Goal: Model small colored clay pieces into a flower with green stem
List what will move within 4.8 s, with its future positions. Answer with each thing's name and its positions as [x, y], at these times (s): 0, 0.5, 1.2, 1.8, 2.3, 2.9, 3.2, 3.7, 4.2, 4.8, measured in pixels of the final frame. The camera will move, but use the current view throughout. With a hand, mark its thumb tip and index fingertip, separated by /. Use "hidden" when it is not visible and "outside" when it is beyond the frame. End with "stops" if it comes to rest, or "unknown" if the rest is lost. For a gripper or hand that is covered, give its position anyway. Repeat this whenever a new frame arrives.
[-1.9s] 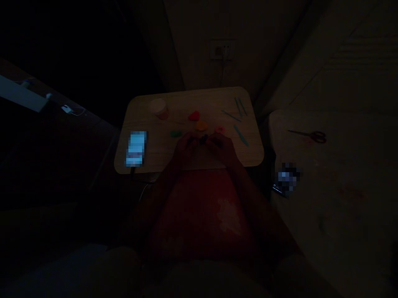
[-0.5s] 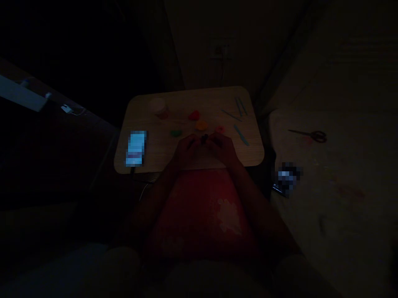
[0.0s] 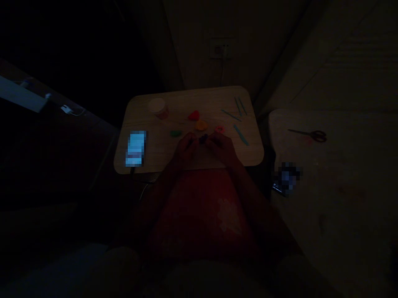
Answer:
left hand: [200, 139]/[195, 145] [201, 140]/[199, 141] [200, 140]/[195, 147] [201, 140]/[196, 148] [201, 142]/[201, 143] [201, 139]/[200, 139] [201, 137]/[203, 135] [202, 137]/[207, 133] [200, 138]/[202, 137] [202, 137]/[201, 139]
right hand: [205, 141]/[207, 143] [205, 141]/[207, 143] [205, 141]/[207, 143] [205, 141]/[206, 143] [205, 141]/[206, 143] [211, 137]/[213, 142] [214, 135]/[214, 137] [210, 142]/[206, 136] [207, 143]/[205, 136] [206, 140]/[207, 135]

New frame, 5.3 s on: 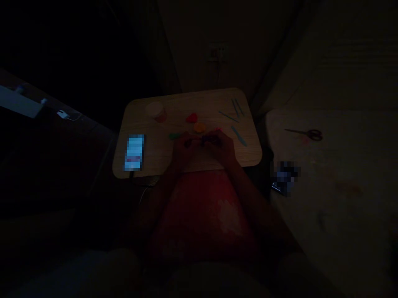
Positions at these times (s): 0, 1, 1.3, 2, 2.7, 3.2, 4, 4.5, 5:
dark purple clay piece: [205, 140] [204, 141] [203, 140] [202, 143] [203, 147] [200, 146] [202, 145] stops
left hand: [201, 140]/[199, 140] [199, 140]/[197, 143] [193, 138]/[192, 138] [194, 137]/[197, 138] [201, 145]/[199, 155] [203, 146]/[201, 153] [205, 147]/[206, 144] [202, 148]/[201, 147] [202, 148]/[201, 148]
right hand: [204, 142]/[206, 137] [202, 145]/[206, 139] [202, 143]/[206, 137] [200, 146]/[204, 135] [201, 146]/[198, 144] [199, 146]/[202, 146] [202, 143]/[204, 150] stops

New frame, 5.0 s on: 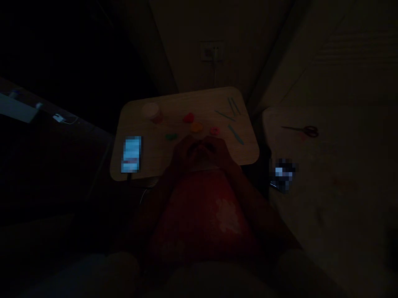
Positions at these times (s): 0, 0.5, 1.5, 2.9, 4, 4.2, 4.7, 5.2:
left hand: [199, 148]/[198, 148] [200, 148]/[198, 151] [202, 149]/[200, 148] [199, 145]/[202, 146] [195, 141]/[199, 139] [199, 145]/[197, 145] [192, 140]/[197, 135] [196, 143]/[195, 144]
right hand: [196, 147]/[200, 149] [196, 147]/[199, 149] [202, 141]/[203, 148] [200, 144]/[202, 149] [203, 143]/[204, 148] stops

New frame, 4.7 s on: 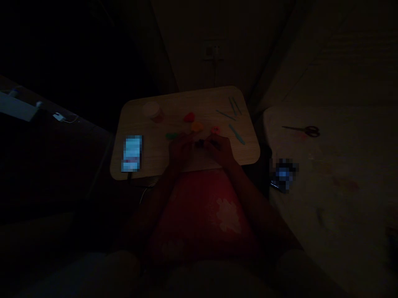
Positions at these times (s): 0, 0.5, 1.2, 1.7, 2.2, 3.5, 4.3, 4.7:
left hand: [193, 139]/[198, 134] [197, 142]/[196, 143] [191, 140]/[197, 136] [192, 139]/[196, 138] [194, 140]/[194, 137] [197, 142]/[196, 140] [196, 142]/[195, 134] [197, 143]/[197, 135]
right hand: [204, 143]/[205, 147] [204, 142]/[205, 147] [204, 143]/[205, 148] [204, 143]/[206, 147] [204, 142]/[205, 147] [203, 143]/[205, 146] [198, 146]/[195, 139] [197, 148]/[194, 142]

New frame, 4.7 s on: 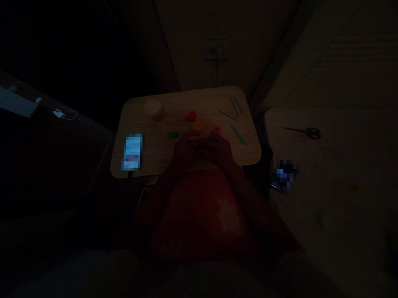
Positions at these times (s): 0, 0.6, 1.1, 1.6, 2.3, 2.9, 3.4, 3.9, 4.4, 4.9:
left hand: [199, 143]/[198, 135] [197, 143]/[197, 142] [197, 143]/[198, 146] stops
right hand: [199, 148]/[196, 141] [207, 139]/[206, 146] [211, 137]/[205, 135] [208, 138]/[209, 144] [207, 139]/[207, 141] [215, 135]/[206, 132] [207, 139]/[210, 144] [212, 137]/[206, 135] [209, 138]/[207, 137] [216, 133]/[216, 145]

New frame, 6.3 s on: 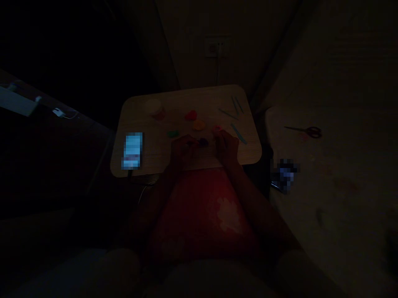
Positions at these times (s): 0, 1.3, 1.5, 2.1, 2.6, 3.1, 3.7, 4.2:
right hand: [216, 132]/[211, 138] [213, 134]/[211, 139] [216, 132]/[210, 135] [209, 137]/[210, 139] [217, 132]/[210, 127] [216, 132]/[210, 137] [212, 134]/[209, 134] [218, 130]/[212, 136]

